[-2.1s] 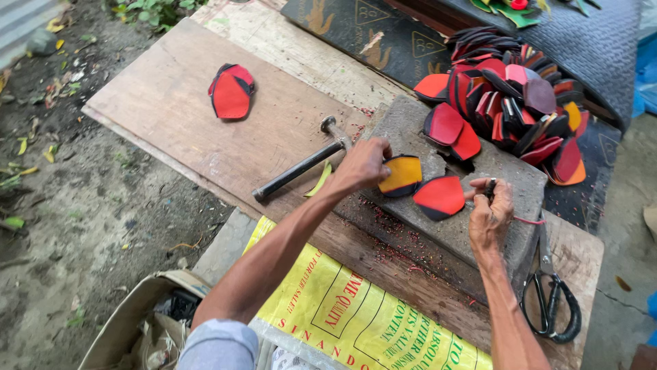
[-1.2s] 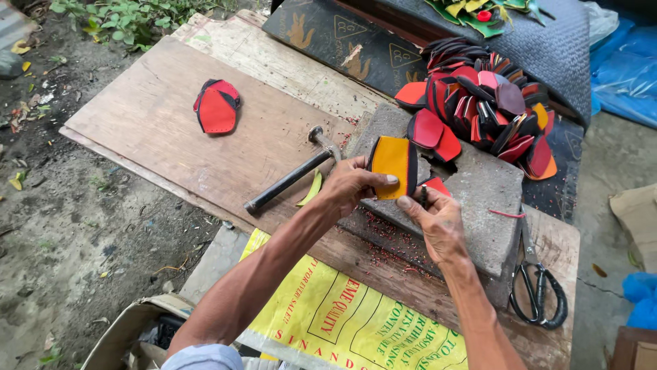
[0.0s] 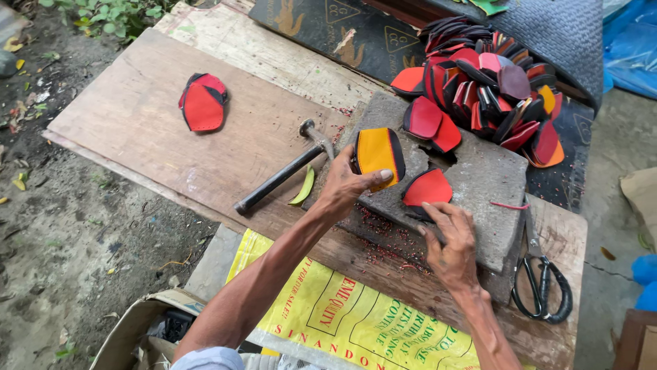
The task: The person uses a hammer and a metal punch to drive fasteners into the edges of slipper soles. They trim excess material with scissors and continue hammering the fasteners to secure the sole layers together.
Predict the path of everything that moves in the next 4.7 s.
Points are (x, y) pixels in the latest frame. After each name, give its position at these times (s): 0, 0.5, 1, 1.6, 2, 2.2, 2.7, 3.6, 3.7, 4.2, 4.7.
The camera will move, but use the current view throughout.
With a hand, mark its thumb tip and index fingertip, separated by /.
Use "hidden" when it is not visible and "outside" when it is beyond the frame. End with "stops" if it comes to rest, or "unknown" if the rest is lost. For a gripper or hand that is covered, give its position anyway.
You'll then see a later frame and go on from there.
yellow and black leather piece: (379, 157) (373, 156) (395, 167) (403, 201) (390, 202) (390, 206) (394, 211) (400, 214) stops
black-handled scissors: (536, 261) (539, 260) (544, 247) (473, 180) (438, 265) (425, 268) (417, 264) (417, 256) stops
left hand: (388, 174)/(377, 148) (381, 167)/(371, 144) (401, 186)/(398, 160) (394, 200)/(409, 183) (392, 185)/(402, 183) (395, 189)/(400, 186) (401, 200)/(403, 194) (413, 204)/(407, 202) stops
right hand: (423, 229)/(428, 206) (534, 307)/(555, 294) (484, 282)/(487, 273) (427, 203)/(428, 205) (411, 289)/(412, 294) (409, 296)/(403, 295) (399, 296)/(398, 291) (401, 279)/(401, 284) (405, 278)/(402, 284) (408, 284)/(406, 290) (414, 286)/(409, 293)

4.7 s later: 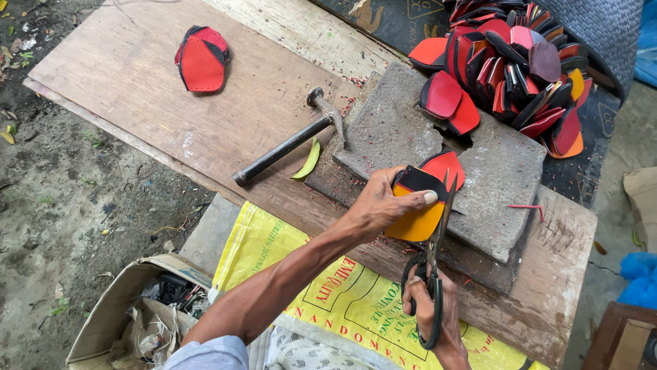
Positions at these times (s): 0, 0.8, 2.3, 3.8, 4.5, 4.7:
yellow and black leather piece: (417, 207) (414, 209) (412, 220) (406, 219) (404, 217) (402, 215)
black-handled scissors: (432, 254) (435, 258) (446, 270) stops
right hand: (416, 278)/(410, 284) (421, 285)/(417, 293) (433, 294)/(431, 298) (438, 302)/(435, 306) (436, 306)/(434, 312) (432, 300)/(430, 312)

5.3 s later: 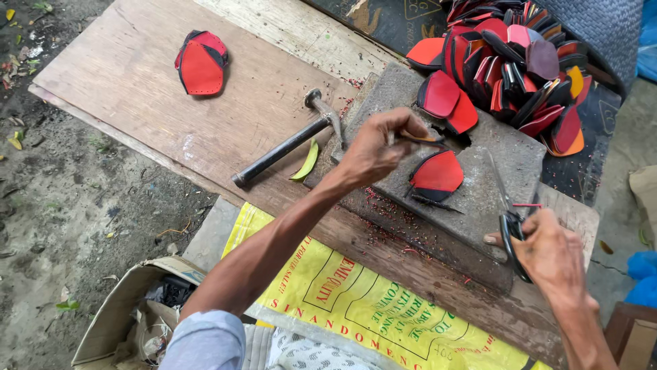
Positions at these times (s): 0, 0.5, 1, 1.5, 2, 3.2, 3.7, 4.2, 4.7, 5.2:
yellow and black leather piece: (419, 138) (386, 145) (396, 156) (397, 143) (379, 163) (377, 150) (385, 152) (377, 145) (370, 149) (370, 149)
claw hammer: (288, 146) (288, 146) (288, 146) (288, 146) (288, 146) (288, 146) (288, 146) (288, 146) (295, 132) (283, 119)
thin metal punch: (439, 205) (442, 206) (451, 199) (439, 176) (481, 146) (397, 159) (397, 160) (391, 154) (378, 152) (375, 151)
red and black leather piece: (436, 176) (436, 176) (436, 176) (454, 166) stops
left hand: (415, 148)/(419, 143) (378, 147)/(379, 129) (372, 141)/(377, 138) (383, 136)/(380, 120) (365, 160)/(375, 140) (358, 161)/(369, 143) (372, 149)/(384, 132) (363, 141)/(359, 135) (300, 136)/(293, 130) (312, 115)/(296, 121)
right hand: (496, 238)/(530, 232) (460, 217)/(459, 208) (446, 214)/(438, 207) (426, 186)/(424, 180) (460, 155)/(469, 151) (395, 153)/(396, 153) (394, 155)/(395, 154) (383, 152)/(386, 151) (372, 148)/(374, 151) (367, 150)/(372, 149)

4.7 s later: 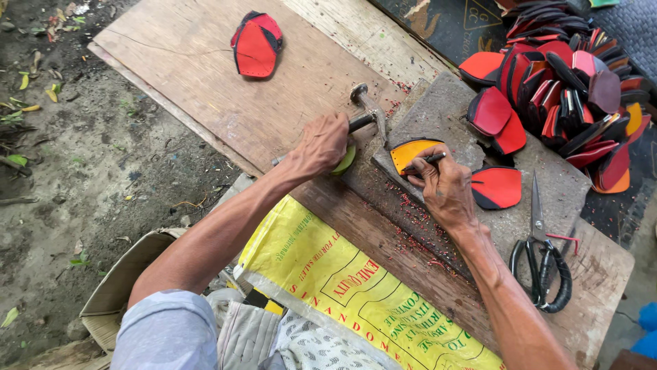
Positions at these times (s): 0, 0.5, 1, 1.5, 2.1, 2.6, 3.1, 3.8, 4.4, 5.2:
claw hammer: (344, 128) (348, 113) (391, 125) (427, 81) (372, 142) (388, 132) (382, 108) (389, 123) (431, 87) (398, 128)
left hand: (343, 133)/(337, 125) (367, 114)/(348, 118) (414, 129)/(396, 127) (442, 97)/(432, 86) (385, 153)/(374, 142) (393, 153)/(386, 134) (395, 124)/(375, 118) (406, 139)/(381, 130) (437, 105)/(424, 104) (406, 135)/(396, 126)

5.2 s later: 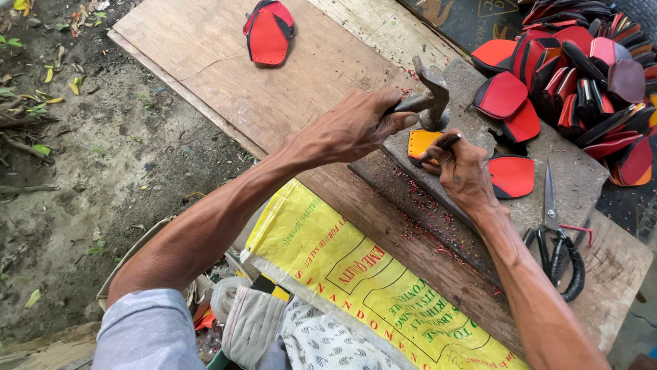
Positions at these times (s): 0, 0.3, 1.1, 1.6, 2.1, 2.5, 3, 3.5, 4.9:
yellow and black leather piece: (426, 145) (426, 145) (425, 138) (419, 144) (409, 137) (415, 141) stops
claw hammer: (402, 106) (428, 85) (386, 112) (391, 110) (388, 113) (381, 100) (386, 105) (402, 97) (434, 77)
thin metal punch: (442, 145) (437, 146) (451, 145) (467, 158) (430, 144) (433, 142) (435, 143) (428, 141) (432, 145)
left hand: (413, 118)/(403, 109) (437, 98)/(412, 101) (394, 130)/(383, 116) (399, 140)/(388, 113) (400, 136)/(384, 115) (397, 117)/(374, 104) (401, 120)/(377, 110) (424, 104)/(398, 109) (447, 89)/(423, 91)
right hand: (430, 146)/(434, 148) (426, 148)/(430, 149) (454, 137)/(445, 141) (464, 149)/(465, 153) (422, 142)/(422, 146) (426, 139)/(425, 145) (425, 142)/(422, 146) (419, 142)/(419, 146) (424, 147)/(424, 150)

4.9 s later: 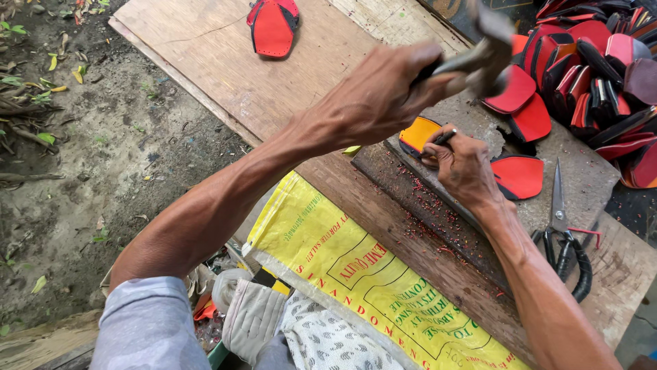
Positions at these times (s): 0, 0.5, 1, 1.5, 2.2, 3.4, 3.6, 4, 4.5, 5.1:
claw hammer: (443, 69) (423, 101) (428, 90) (433, 119) (437, 98) (399, 107) (395, 103) (385, 105) (388, 84) (436, 77)
thin metal punch: (439, 141) (445, 142) (447, 143) (447, 150) (451, 150) (494, 139) (469, 143) (442, 140) (433, 140) (430, 138)
left hand: (457, 82)/(431, 84) (433, 111)/(414, 112) (444, 99)/(418, 97) (443, 128)/(424, 126) (448, 110)/(421, 107) (412, 135)/(391, 109) (406, 131)/(389, 105) (400, 135)/(382, 109) (411, 91)/(385, 90) (437, 101)/(416, 99)
right hand: (431, 142)/(431, 146) (434, 143)/(437, 146) (437, 143)/(439, 145) (437, 153)/(436, 145) (441, 149)/(441, 151) (479, 125)/(474, 133) (466, 132)/(464, 138) (433, 134)/(432, 137) (426, 137)/(423, 141) (416, 138)/(419, 141)

